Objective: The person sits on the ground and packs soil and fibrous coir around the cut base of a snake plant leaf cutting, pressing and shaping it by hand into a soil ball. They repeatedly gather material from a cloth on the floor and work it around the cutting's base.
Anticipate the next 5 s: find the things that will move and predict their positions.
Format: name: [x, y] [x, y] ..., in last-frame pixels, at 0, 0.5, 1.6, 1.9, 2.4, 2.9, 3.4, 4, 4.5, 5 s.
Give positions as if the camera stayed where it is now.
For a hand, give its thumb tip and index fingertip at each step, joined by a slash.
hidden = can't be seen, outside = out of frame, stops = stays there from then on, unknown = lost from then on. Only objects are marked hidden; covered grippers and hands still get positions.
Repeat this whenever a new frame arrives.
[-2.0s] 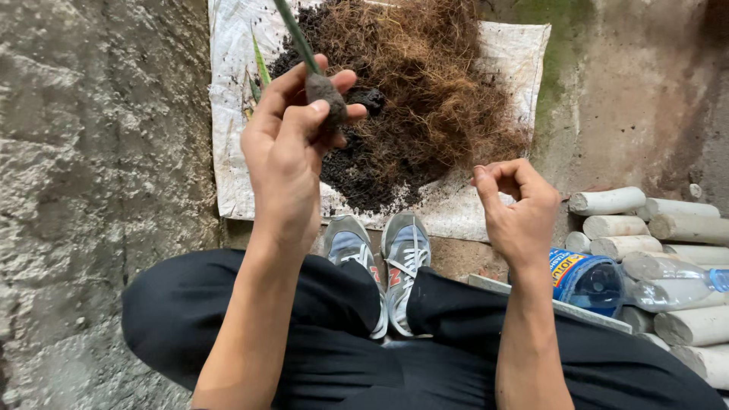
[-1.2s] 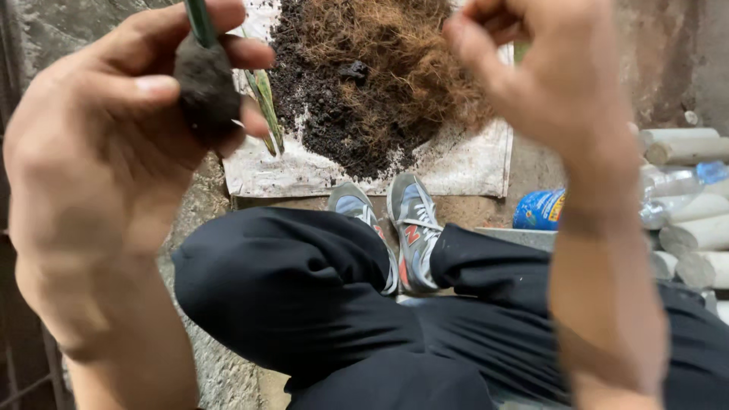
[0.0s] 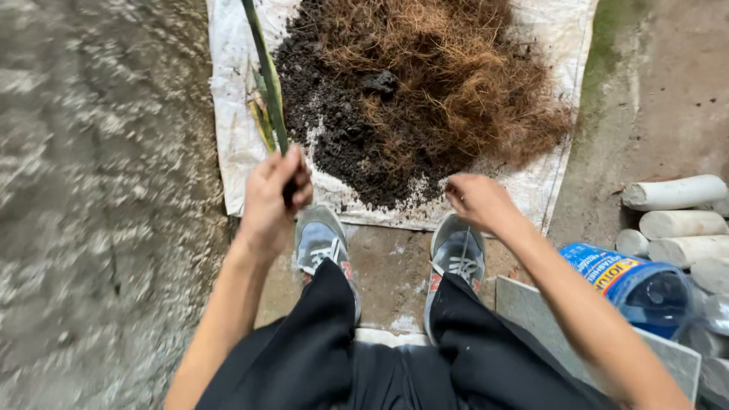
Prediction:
snake plant leaf cutting with soil ball: [275, 108] [321, 148] [333, 141] [341, 141] stops
clump of brown coir fibre: [456, 71] [456, 71] [475, 78] [479, 74] [467, 76] stops
left hand: [292, 150]/[296, 169] [334, 193]/[338, 211] [344, 195]/[347, 212] [348, 195]/[352, 212] stops
right hand: [449, 193]/[456, 194] [446, 188]/[442, 165] [485, 147]/[482, 134] [506, 131]/[505, 115] [481, 164]/[487, 168] [450, 179]/[458, 184] [437, 166]/[439, 151] [432, 150]/[439, 131] [449, 160]/[452, 156] [403, 168]/[395, 161]

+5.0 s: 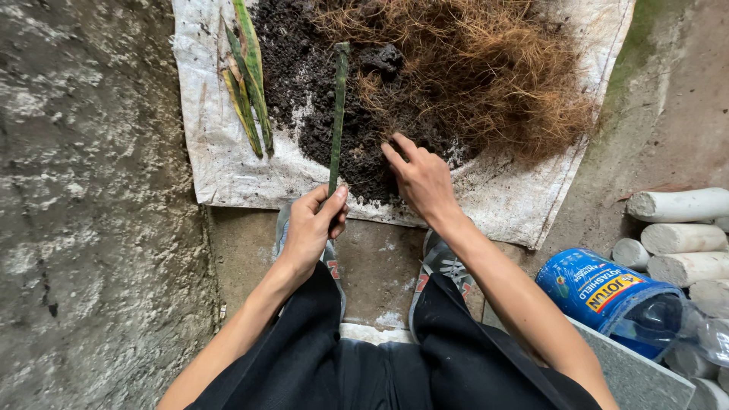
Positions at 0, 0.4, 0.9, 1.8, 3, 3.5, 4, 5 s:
snake plant leaf cutting with soil ball: [338, 129] [334, 126] [310, 130] [314, 134] [322, 135] [320, 138] [309, 140] [333, 114]
clump of brown coir fibre: [487, 68] [487, 68] [487, 68] [487, 68] [473, 38] [469, 29] [479, 40] [487, 64]
left hand: [342, 190]/[346, 208] [340, 187]/[343, 206] [323, 192]/[328, 209] [326, 195]/[333, 211] [332, 193]/[336, 213] [331, 193]/[334, 213] [322, 195]/[326, 213] [348, 169]/[352, 185]
right hand: [398, 158]/[391, 149] [461, 137]/[457, 133] [410, 86]/[412, 83] [428, 67]/[428, 35] [565, 53]/[566, 40] [512, 82]/[522, 81] [581, 48]/[577, 41] [627, 139]/[646, 134]

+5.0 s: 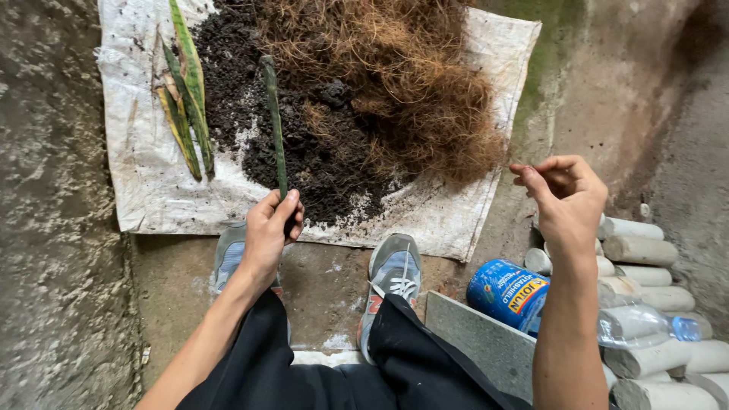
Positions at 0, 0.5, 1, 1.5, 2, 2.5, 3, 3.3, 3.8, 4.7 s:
snake plant leaf cutting with soil ball: [278, 139] [271, 125] [364, 33] outside outside outside outside outside outside outside
left hand: [294, 192]/[298, 208] [289, 173]/[305, 177] [386, 150]/[390, 149] [533, 68]/[521, 58] [431, 57]/[414, 60] [445, 62]/[421, 67] [402, 18]/[368, 20] outside outside outside
right hand: [528, 170]/[540, 166] [548, 185]/[555, 184] [559, 162]/[553, 158] [532, 78]/[531, 78] [477, 75]/[482, 65] [439, 88]/[436, 83] [458, 123]/[450, 112] [462, 130]/[459, 119] [475, 80]/[479, 75] [515, 70]/[503, 58]

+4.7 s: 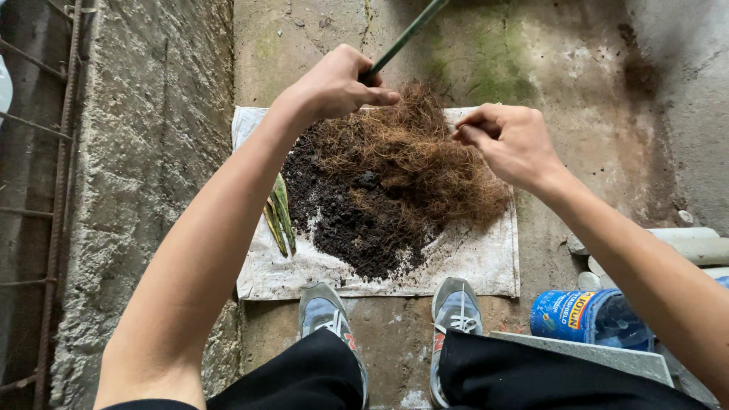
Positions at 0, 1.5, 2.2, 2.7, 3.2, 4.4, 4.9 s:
snake plant leaf cutting with soil ball: [398, 47] [412, 40] [458, 50] [422, 50] [429, 140] [424, 148] [469, 177]
left hand: [393, 100]/[373, 106] [411, 99]/[405, 102] [432, 114]/[425, 117] [420, 93]/[443, 84] [399, 182]/[411, 176] [388, 200]/[403, 192] [385, 203]/[400, 196]
right hand: [470, 131]/[461, 127] [477, 138]/[474, 134] [444, 134]/[448, 97] [472, 116]/[467, 114] [424, 204]/[426, 192] [418, 226]/[415, 223] [409, 225]/[407, 214]

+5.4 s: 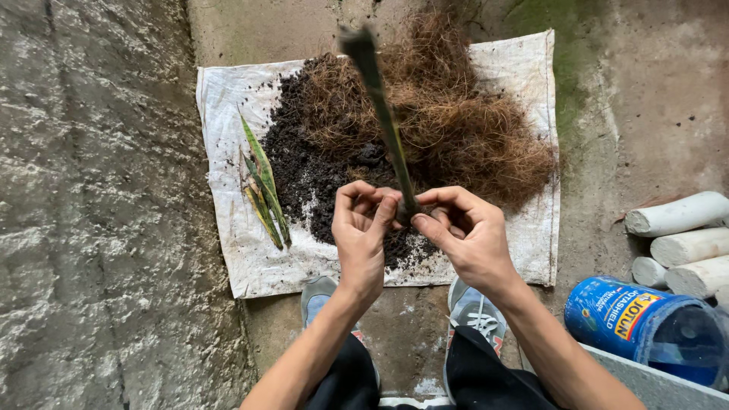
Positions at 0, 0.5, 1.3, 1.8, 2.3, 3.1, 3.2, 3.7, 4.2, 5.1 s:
snake plant leaf cutting with soil ball: [390, 137] [395, 122] [401, 132] [535, 293] [531, 272] [443, 257] [446, 256] [485, 202] [448, 173] [481, 180]
left hand: [388, 198]/[381, 187] [416, 227]/[404, 194] [403, 240]/[414, 207] [423, 294]/[439, 261] [426, 280]/[436, 249] [419, 268]/[429, 244] [425, 269]/[431, 243] [426, 243]/[416, 216] [405, 227]/[398, 196] [400, 222]/[405, 205]
right hand: [416, 223]/[417, 203] [421, 215]/[427, 199] [441, 217]/[439, 214] [440, 231]/[440, 227] [437, 216]/[438, 213] [432, 235]/[418, 225] [436, 235]/[434, 228] [438, 222]/[442, 215] [422, 231]/[421, 225] [414, 229]/[413, 228]

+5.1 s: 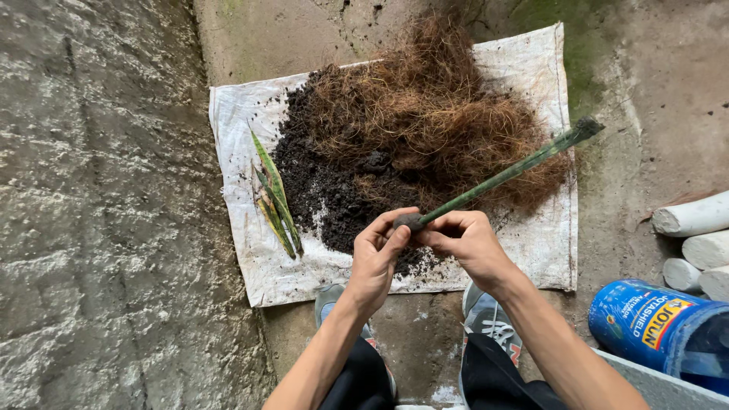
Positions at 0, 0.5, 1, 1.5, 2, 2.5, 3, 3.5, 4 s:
snake plant leaf cutting with soil ball: [490, 184] [463, 163] [446, 161] [416, 148] [404, 127] [355, 117] [365, 145] [327, 184] [262, 189]
left hand: [407, 230]/[413, 212] [395, 226]/[416, 214] [399, 212]/[402, 207] [400, 215]/[403, 210] [417, 208]/[408, 195] [416, 205]/[424, 206] [375, 177]/[393, 171] [340, 203]/[359, 200] [266, 194]/[284, 191]
right hand: [424, 237]/[423, 235] [423, 233]/[426, 210] [424, 227]/[421, 207] [421, 232]/[423, 208] [447, 240]/[454, 206] [423, 215]/[428, 204] [451, 227]/[450, 198] [373, 261]/[357, 216] [458, 218]/[451, 216]

